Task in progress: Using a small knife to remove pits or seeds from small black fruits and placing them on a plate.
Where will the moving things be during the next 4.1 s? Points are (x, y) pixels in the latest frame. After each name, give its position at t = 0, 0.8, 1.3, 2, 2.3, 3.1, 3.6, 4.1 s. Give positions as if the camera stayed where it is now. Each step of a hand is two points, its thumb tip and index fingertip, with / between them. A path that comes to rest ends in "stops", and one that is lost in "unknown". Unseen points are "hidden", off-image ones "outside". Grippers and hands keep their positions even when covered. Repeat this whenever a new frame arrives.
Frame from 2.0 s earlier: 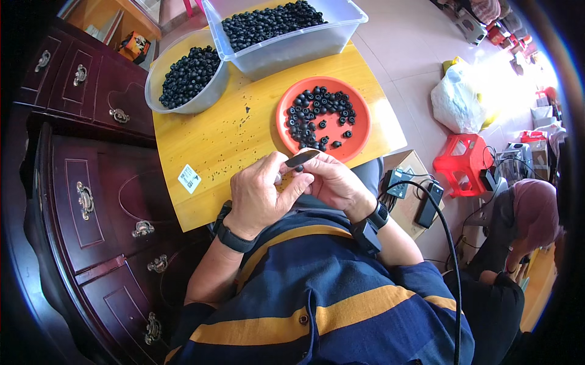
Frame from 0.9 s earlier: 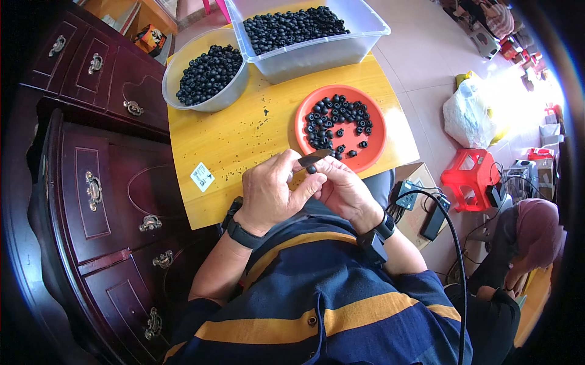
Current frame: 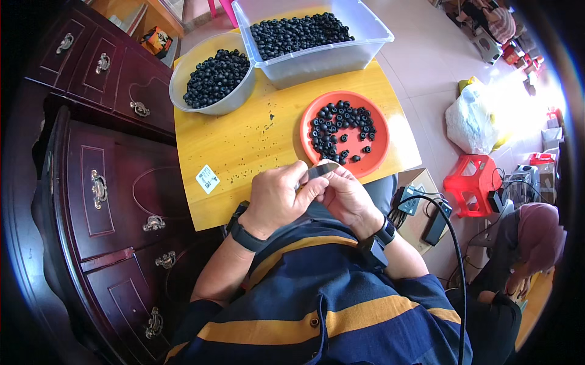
small knife: (320, 171) (208, 92) (230, 167) (227, 174) (226, 172) (230, 175) (247, 177) (254, 180)
left hand: (328, 182)/(304, 184) (221, 107)/(208, 96) (240, 176)/(233, 183) (238, 183)/(237, 179) (237, 182)/(237, 178) (240, 186)/(239, 182) (256, 186)/(254, 182) (262, 189)/(259, 185)
right hand: (320, 166)/(318, 168) (356, 222)/(353, 214) (489, 342)/(490, 334) (493, 335)/(497, 341) unknown

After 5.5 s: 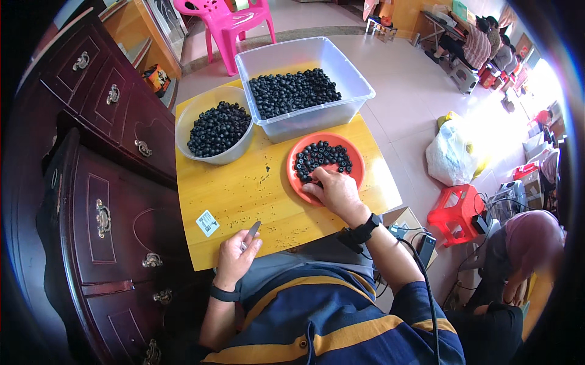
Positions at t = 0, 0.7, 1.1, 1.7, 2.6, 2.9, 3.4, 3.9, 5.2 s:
small knife: (251, 233) (268, 233) (281, 233) (278, 231) (289, 220) (290, 222) (285, 220) (278, 223) (284, 228)
handful of small black fruits: hidden hidden hidden (320, 183) (301, 219) (303, 224) (299, 226) (298, 238) (304, 238)
left hand: (259, 241)/(256, 237) (274, 245)/(266, 238) (286, 248)/(277, 233) (284, 244)/(278, 232) (299, 227)/(293, 217) (292, 228)/(287, 217) (288, 226)/(282, 218) (281, 221)/(279, 219) (292, 231)/(289, 225)
right hand: (305, 188)/(318, 182) (310, 184)/(324, 178) (311, 184)/(326, 180) (316, 164)/(320, 174) (298, 193)/(287, 197) (294, 201)/(286, 203) (290, 204)/(280, 207) (287, 218)/(279, 225) (293, 217)/(285, 232)

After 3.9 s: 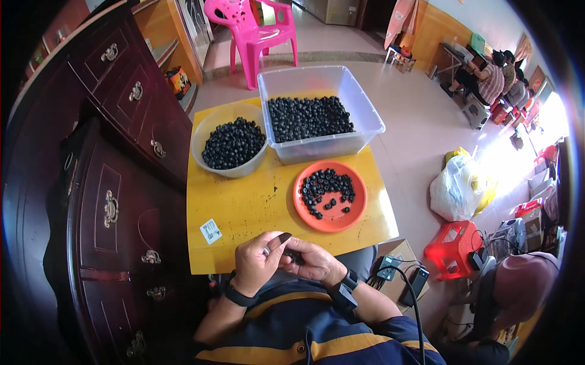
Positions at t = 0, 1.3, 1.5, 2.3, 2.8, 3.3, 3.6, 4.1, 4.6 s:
small knife: (279, 241) (283, 247) (289, 249) (275, 236) (282, 244) (266, 232) (278, 238) (285, 241) (283, 240)
left hand: (282, 239)/(280, 237) (290, 250)/(289, 244) (293, 254)/(290, 245) (282, 242)/(281, 237) (287, 249)/(288, 239) (274, 240)/(272, 233) (279, 246)/(270, 249) (290, 251)/(275, 249) (291, 250)/(272, 249)

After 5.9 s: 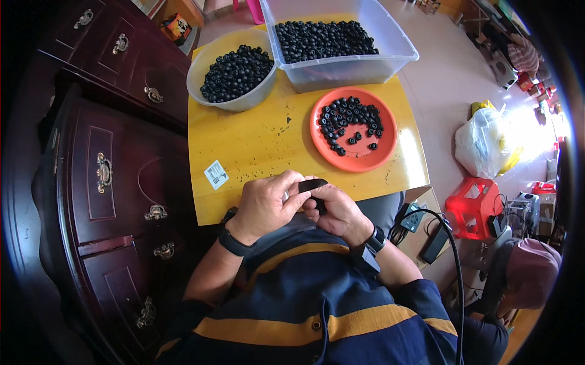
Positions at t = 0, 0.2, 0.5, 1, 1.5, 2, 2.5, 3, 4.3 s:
small knife: (310, 185) (291, 153) (277, 139) (314, 191) (317, 185) (302, 178) (294, 191) (300, 199) hidden
handful of small black fruits: (320, 205) (316, 198) (320, 194) (319, 203) (322, 201) (315, 203) (314, 209) (323, 216) (317, 222)
left hand: (305, 190)/(301, 180) (293, 160)/(286, 146) (279, 152)/(272, 136) (310, 200)/(306, 184) (313, 195)/(310, 182) (305, 188)/(298, 186) (306, 195)/(299, 196) (310, 202)/(296, 210) outside
right hand: (307, 183)/(302, 185) (314, 174)/(303, 181) (324, 167)/(305, 173) (311, 185)/(303, 178) (317, 182)/(305, 181) (312, 180)/(300, 185) (306, 183)/(296, 193) (312, 186)/(308, 195) (309, 195)/(304, 202)

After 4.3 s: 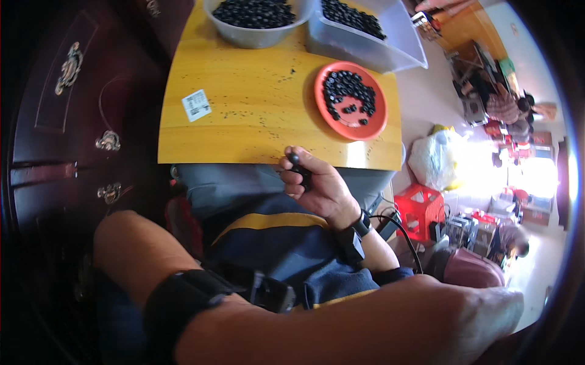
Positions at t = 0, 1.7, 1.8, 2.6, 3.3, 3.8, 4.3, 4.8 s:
small knife: hidden (288, 140) (287, 140) (299, 135) (302, 77) (295, 145) (296, 137) (283, 113)
handful of small black fruits: (303, 177) (300, 166) (299, 166) (296, 158) (300, 144) (295, 148) (297, 152) (295, 147)
small black fruit: (293, 158) (283, 151) (283, 150) hidden hidden hidden hidden hidden
left hand: outside/(453, 331) (296, 158)/(268, 150) (295, 157)/(267, 150) (286, 138)/(284, 130) (293, 77)/(289, 68) (287, 154)/(289, 134) (287, 147)/(287, 131) (287, 124)/(282, 120)
right hand: (301, 147)/(293, 153) (289, 141)/(282, 140) (289, 140)/(282, 139) (286, 134)/(283, 135) (304, 117)/(294, 124) (299, 121)/(280, 118) (293, 125)/(276, 118) (296, 121)/(284, 119)

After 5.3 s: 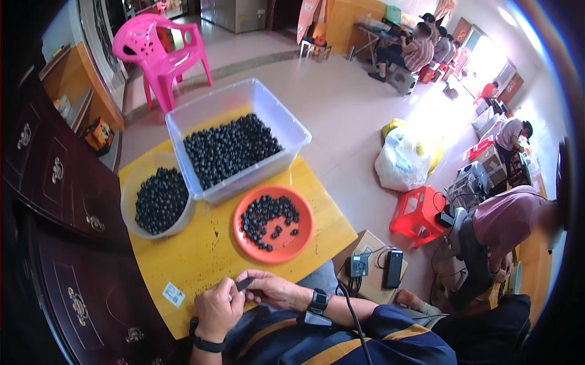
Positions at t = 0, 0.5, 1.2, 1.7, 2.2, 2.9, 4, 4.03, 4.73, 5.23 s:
small knife: (242, 285) (238, 286) (225, 271) (224, 268) (242, 277) (247, 279) (182, 264) (182, 268) (213, 278) (254, 286)
handful of small black fruits: (258, 293) (261, 289) (262, 285) (269, 285) (268, 288) (267, 288) (350, 349) (357, 354) (276, 270) (262, 292)
left hand: (241, 290)/(232, 292) (241, 285)/(238, 281) (235, 280)/(224, 279) (230, 276)/(226, 277) (253, 285)/(239, 285) (254, 285)/(239, 290) (193, 270)/(186, 260) (196, 275)/(189, 266) (222, 282)/(218, 288) (248, 292)/(247, 282)
right hand: (241, 282)/(238, 285) (244, 273)/(241, 277) (249, 268)/(246, 273) (254, 268)/(250, 272) (250, 271)/(249, 274) (251, 274)/(249, 274) (339, 344)/outside (352, 350)/outside (271, 243)/(255, 249) (249, 271)/(231, 277)

